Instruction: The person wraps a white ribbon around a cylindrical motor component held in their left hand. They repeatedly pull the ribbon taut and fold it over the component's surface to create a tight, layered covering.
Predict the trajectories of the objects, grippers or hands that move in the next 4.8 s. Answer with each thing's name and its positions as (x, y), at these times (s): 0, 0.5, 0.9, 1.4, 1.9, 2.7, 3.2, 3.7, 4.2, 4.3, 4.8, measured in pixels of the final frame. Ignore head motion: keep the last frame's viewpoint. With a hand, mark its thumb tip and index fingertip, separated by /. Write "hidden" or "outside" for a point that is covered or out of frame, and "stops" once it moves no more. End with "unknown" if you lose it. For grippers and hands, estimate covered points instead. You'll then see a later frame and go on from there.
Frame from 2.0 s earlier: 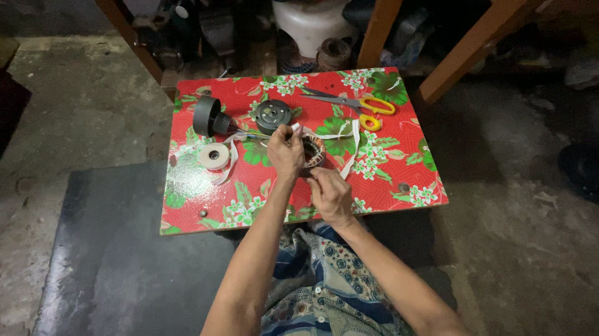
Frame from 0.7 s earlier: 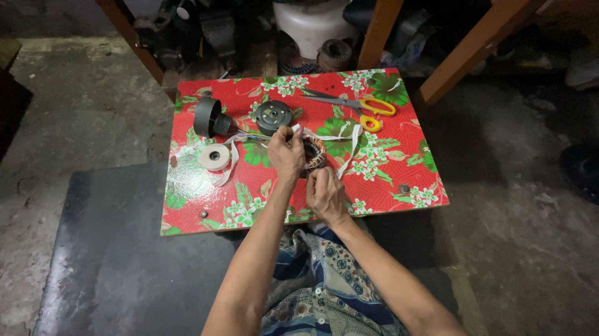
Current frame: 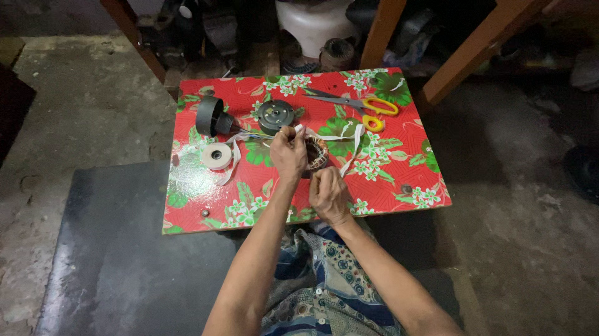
white ribbon strip: (357, 138) (356, 139) (355, 138) (356, 137) (356, 138) (353, 137) (334, 178) (339, 175) (331, 177) (329, 174) (328, 139)
right hand: (315, 175)/(319, 176) (315, 174)/(319, 176) (314, 180)/(318, 180) (315, 179)/(320, 178) (314, 174)/(319, 178) (318, 174)/(324, 152) (317, 152)/(314, 141) (319, 151)/(321, 150) (314, 152)/(307, 145) (312, 145)/(306, 138) (355, 96)/(359, 91)

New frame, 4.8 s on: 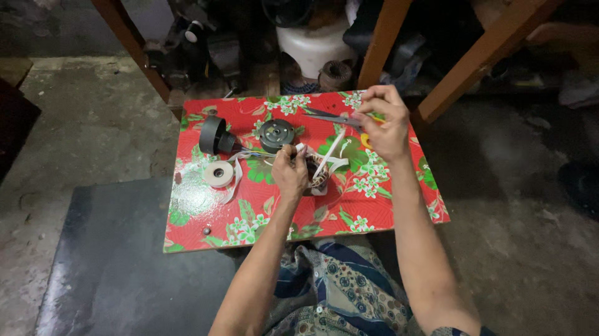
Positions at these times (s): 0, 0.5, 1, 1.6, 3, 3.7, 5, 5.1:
white ribbon strip: (328, 157) (328, 162) (318, 150) (331, 175) (318, 135) (338, 161) (318, 143) (322, 143)
left hand: (304, 149)/(296, 153) (304, 148)/(296, 153) (301, 151)/(296, 150) (299, 152)/(297, 152) (307, 155)/(307, 152) (308, 161)/(310, 158) (312, 172)/(315, 162) (311, 174)/(313, 166)
right hand: (354, 116)/(359, 111) (336, 144)/(337, 136) (322, 137)/(318, 131) (348, 200)/(344, 186) (333, 92)/(336, 100) (360, 135)/(354, 122) (320, 124)/(325, 122) (324, 124)/(331, 122)

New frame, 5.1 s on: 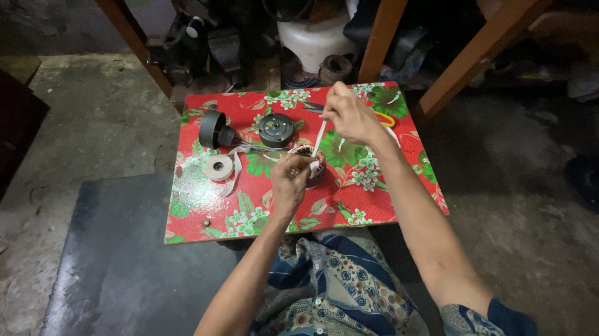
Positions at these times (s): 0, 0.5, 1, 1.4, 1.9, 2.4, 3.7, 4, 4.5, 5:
white ribbon strip: (320, 136) (321, 140) (309, 131) (318, 120) (321, 115) (308, 116) (300, 141) (306, 147) (310, 142) (313, 142)
left hand: (309, 167)/(311, 159) (311, 173)/(310, 169) (315, 173)/(313, 173) (319, 195)/(320, 182) (310, 161)/(305, 143) (311, 143)/(306, 145) (304, 128)/(295, 135) (299, 144)/(286, 138) (310, 180)/(312, 168) (308, 183)/(310, 172)
right hand: (323, 117)/(330, 115) (327, 117)/(334, 116) (312, 88)/(316, 91) (326, 63)/(335, 69) (329, 63)/(338, 70) (336, 112)/(345, 95) (304, 162)/(305, 157) (303, 155)/(300, 151) (306, 146)/(303, 145) (306, 137)/(306, 141)

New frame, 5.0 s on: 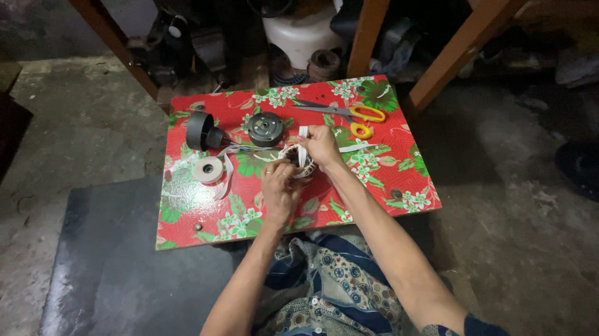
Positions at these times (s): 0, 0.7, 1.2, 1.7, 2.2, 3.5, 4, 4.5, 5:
left hand: (298, 182)/(300, 171) (326, 177)/(278, 136) (316, 168)/(287, 136) (317, 169)/(287, 135) (316, 170)/(286, 136) (307, 156)/(300, 156) (302, 146)/(291, 142) (297, 146)/(294, 142) (295, 144)/(291, 142)
right hand: (296, 136)/(296, 140) (302, 134)/(299, 136) (298, 131)/(301, 137) (299, 127)/(303, 135) (301, 127)/(305, 137) (297, 129)/(298, 133) (305, 138)/(302, 124) (298, 155)/(298, 141) (291, 160)/(290, 147)

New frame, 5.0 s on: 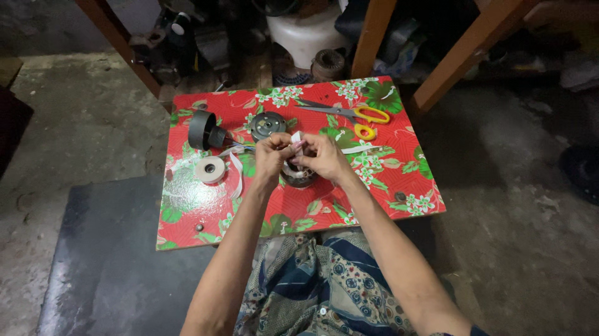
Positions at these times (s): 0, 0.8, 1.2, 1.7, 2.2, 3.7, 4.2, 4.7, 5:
white ribbon strip: (297, 141) (298, 140) (300, 140) (300, 139) (300, 140) (322, 144) (326, 148) (354, 159) (330, 163)
left hand: (297, 146)/(293, 144) (289, 162)/(281, 147) (299, 180)/(302, 166) (299, 182)/(300, 174) (304, 174)/(297, 168) (297, 133)/(291, 136) stops
right hand: (293, 162)/(292, 150) (294, 153)/(292, 150) (295, 151)/(291, 149) (292, 149)/(306, 156) (297, 150)/(298, 155) (363, 140)/(366, 135) (365, 134)/(372, 130) (386, 103)/(388, 92) (336, 164)/(328, 159)

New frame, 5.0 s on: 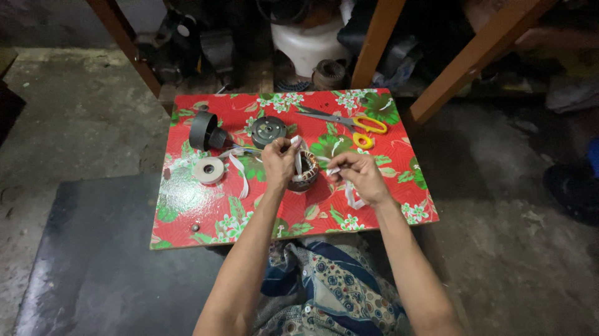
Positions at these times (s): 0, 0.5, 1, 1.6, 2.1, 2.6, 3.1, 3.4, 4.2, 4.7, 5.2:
white ribbon strip: (331, 170) (325, 166) (328, 163) (351, 179) stops
right hand: (338, 171)/(330, 166) (326, 181)/(329, 176) (330, 159)/(337, 154) (302, 158)/(299, 148) (301, 159)/(296, 150) (300, 156)/(297, 148) (302, 154)/(293, 148) (301, 156)/(292, 150) (301, 154)/(303, 149) (298, 151)/(295, 145) (299, 159)/(294, 150)

